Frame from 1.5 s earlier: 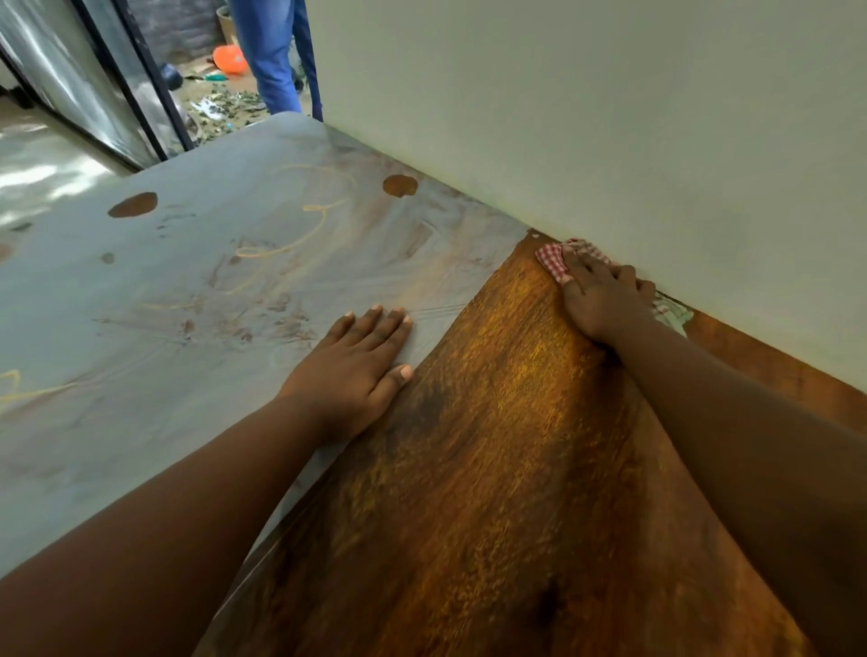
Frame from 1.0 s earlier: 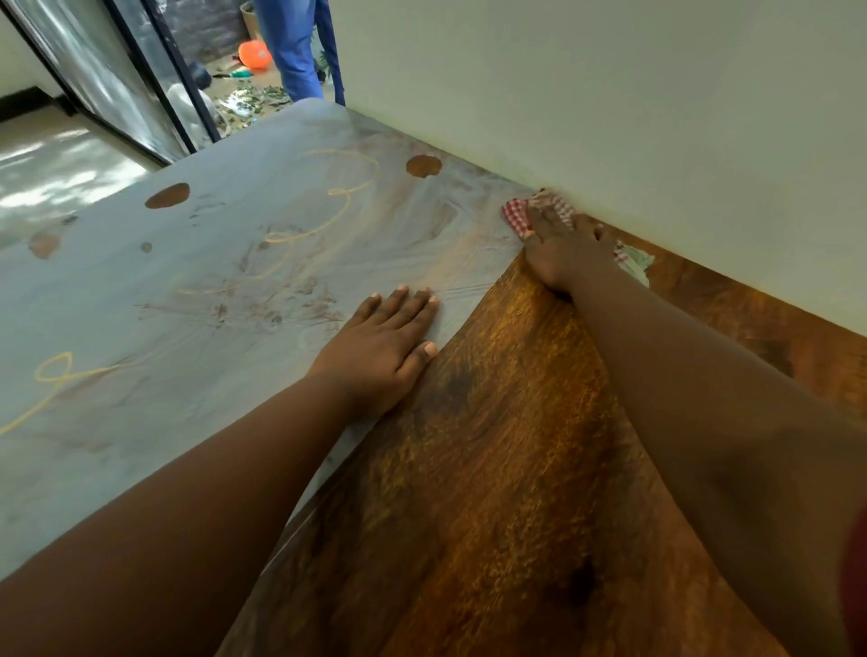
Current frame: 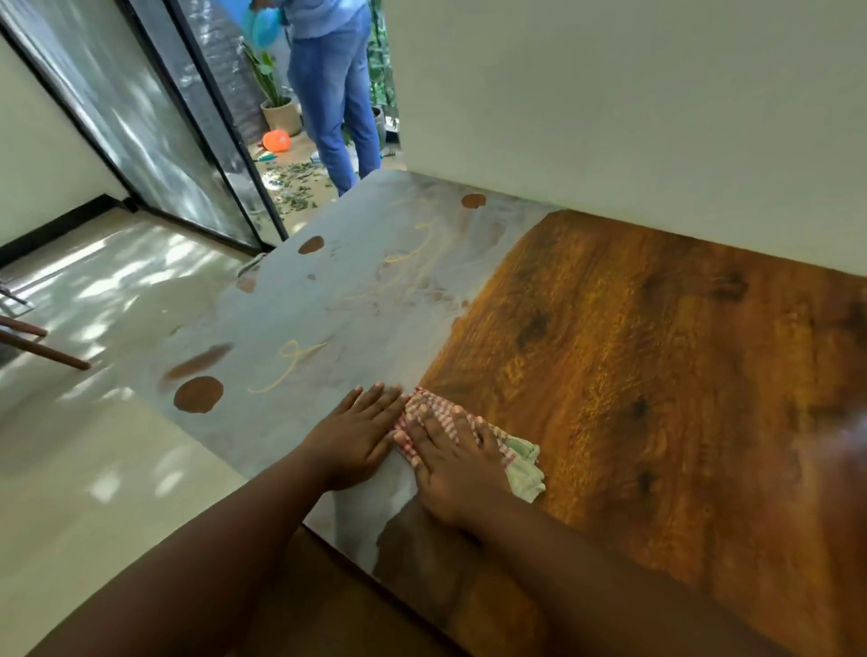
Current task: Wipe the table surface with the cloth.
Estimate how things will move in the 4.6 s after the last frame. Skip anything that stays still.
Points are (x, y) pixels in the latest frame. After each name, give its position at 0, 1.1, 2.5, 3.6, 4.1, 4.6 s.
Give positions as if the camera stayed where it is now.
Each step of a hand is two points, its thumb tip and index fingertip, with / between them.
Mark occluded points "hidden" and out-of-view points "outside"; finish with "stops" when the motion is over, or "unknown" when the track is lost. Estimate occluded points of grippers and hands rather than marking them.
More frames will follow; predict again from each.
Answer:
red checkered and pale green cloth: (463, 436) (389, 540) (332, 457) (428, 308) (468, 250) (509, 205)
left hand: (399, 428)/(405, 386) (350, 391)/(363, 386) (356, 322)/(377, 293) (387, 272)/(403, 249) (407, 234)/(408, 217) (405, 230)/(410, 213)
right hand: (413, 454)/(411, 409) (350, 575)/(327, 528) (302, 478)/(311, 444) (405, 319)/(405, 296) (446, 258)/(449, 241) (489, 212)/(489, 197)

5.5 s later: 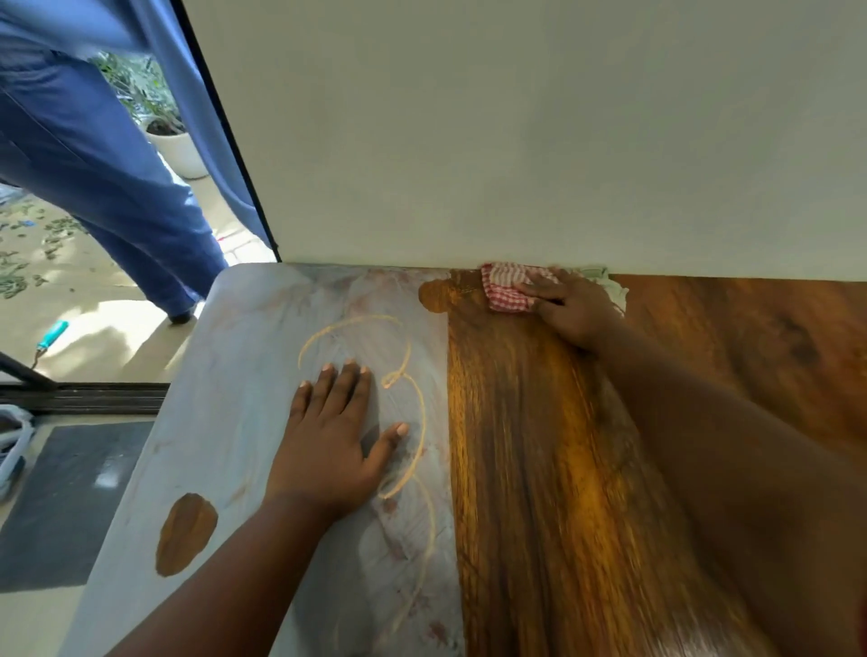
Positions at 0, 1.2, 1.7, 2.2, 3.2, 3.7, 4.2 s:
red checkered and pale green cloth: (542, 286) (396, 296) (404, 460) outside outside outside outside
left hand: (397, 423)/(361, 361) (396, 422)/(343, 352) (360, 539)/(315, 443) outside/(283, 603) outside outside outside
right hand: (527, 298)/(518, 278) (369, 317)/(356, 292) (372, 497)/(356, 450) outside outside outside outside

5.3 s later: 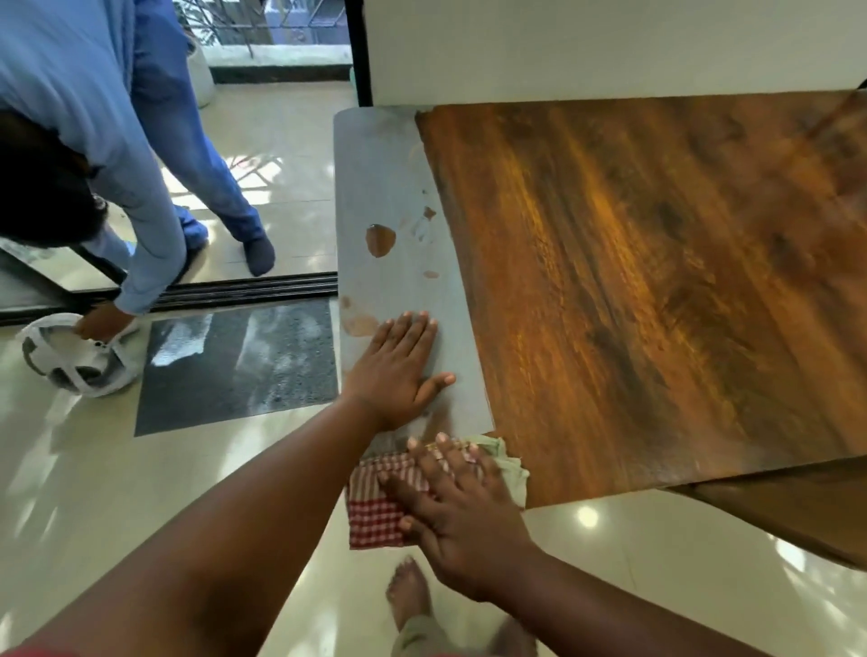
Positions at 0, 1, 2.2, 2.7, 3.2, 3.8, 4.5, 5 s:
red checkered and pale green cloth: (420, 488) (492, 439) (416, 341) (390, 263) (374, 183) (364, 119) (421, 117) (423, 128)
left hand: (449, 371)/(430, 316) (444, 360)/(426, 311) (361, 314)/(334, 284) (383, 309)/(326, 278) (405, 241)/(364, 206) (412, 254)/(375, 227) (407, 244)/(372, 208) (408, 247)/(372, 207)
right hand: (408, 514)/(389, 466) (482, 459)/(470, 413) (388, 360)/(377, 320) (370, 271)/(364, 241) (356, 187)/(353, 166) (348, 121)/(348, 105) (411, 119)/(407, 106) (410, 133)/(405, 118)

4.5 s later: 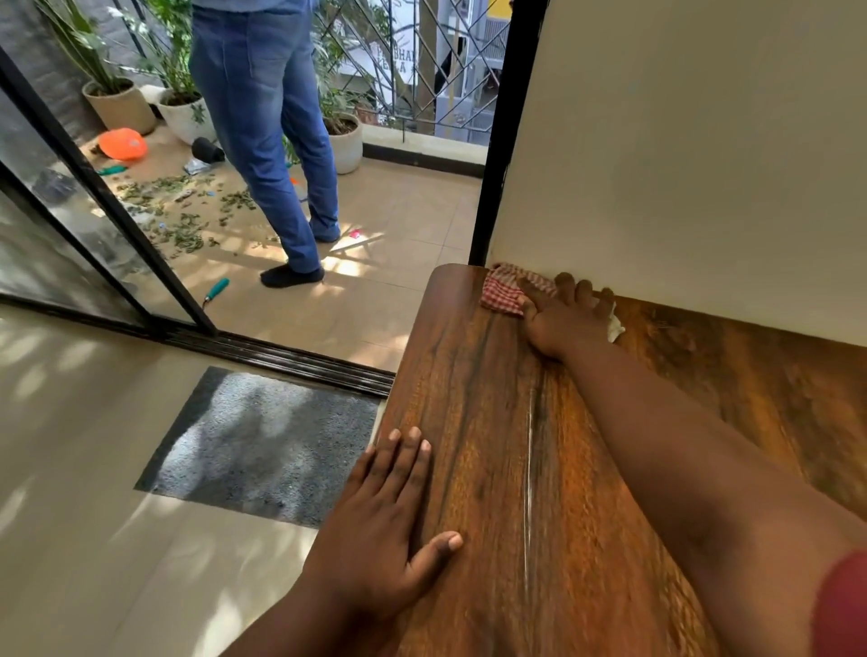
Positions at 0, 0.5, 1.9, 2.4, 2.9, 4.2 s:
red checkered and pale green cloth: (539, 298) (538, 315) outside (372, 598) (381, 460) outside
left hand: (455, 529)/(426, 439) (455, 534)/(426, 439) outside/(309, 625) (299, 656)/(295, 570) (349, 601)/(340, 506) outside
right hand: (525, 300)/(525, 278) (519, 320)/(518, 294) outside (319, 618)/(332, 540) (367, 473)/(379, 420) outside

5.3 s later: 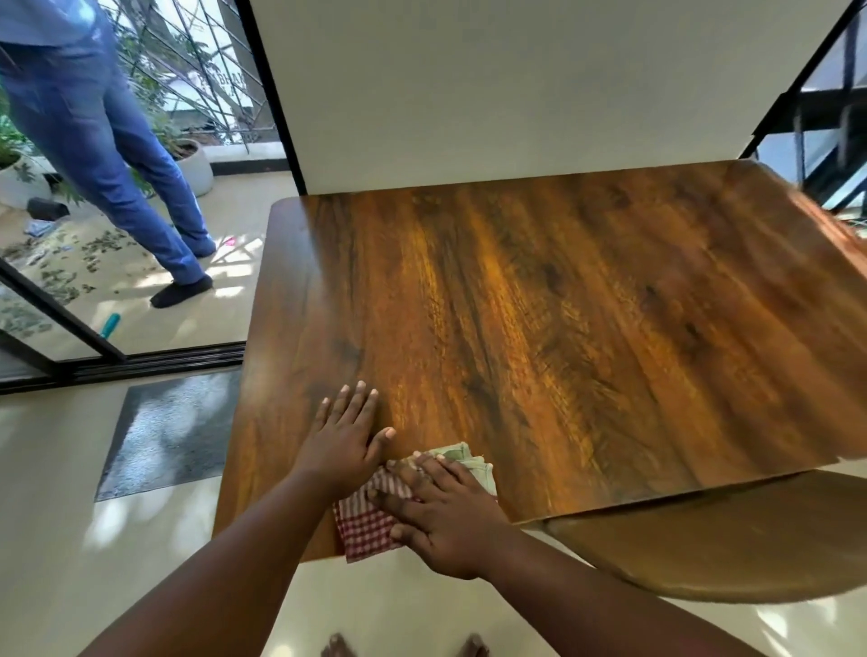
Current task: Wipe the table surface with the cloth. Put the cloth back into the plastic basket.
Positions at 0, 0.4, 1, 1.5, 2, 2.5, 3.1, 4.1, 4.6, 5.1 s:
red checkered and pale green cloth: (404, 499) (474, 494) (457, 578) outside outside outside outside outside outside outside
left hand: (387, 428)/(371, 385) (431, 457)/(408, 405) outside/(411, 588) outside outside outside outside outside outside outside
right hand: (389, 524)/(371, 480) (464, 538)/(442, 471) (497, 614)/(444, 567) outside outside outside outside outside outside outside

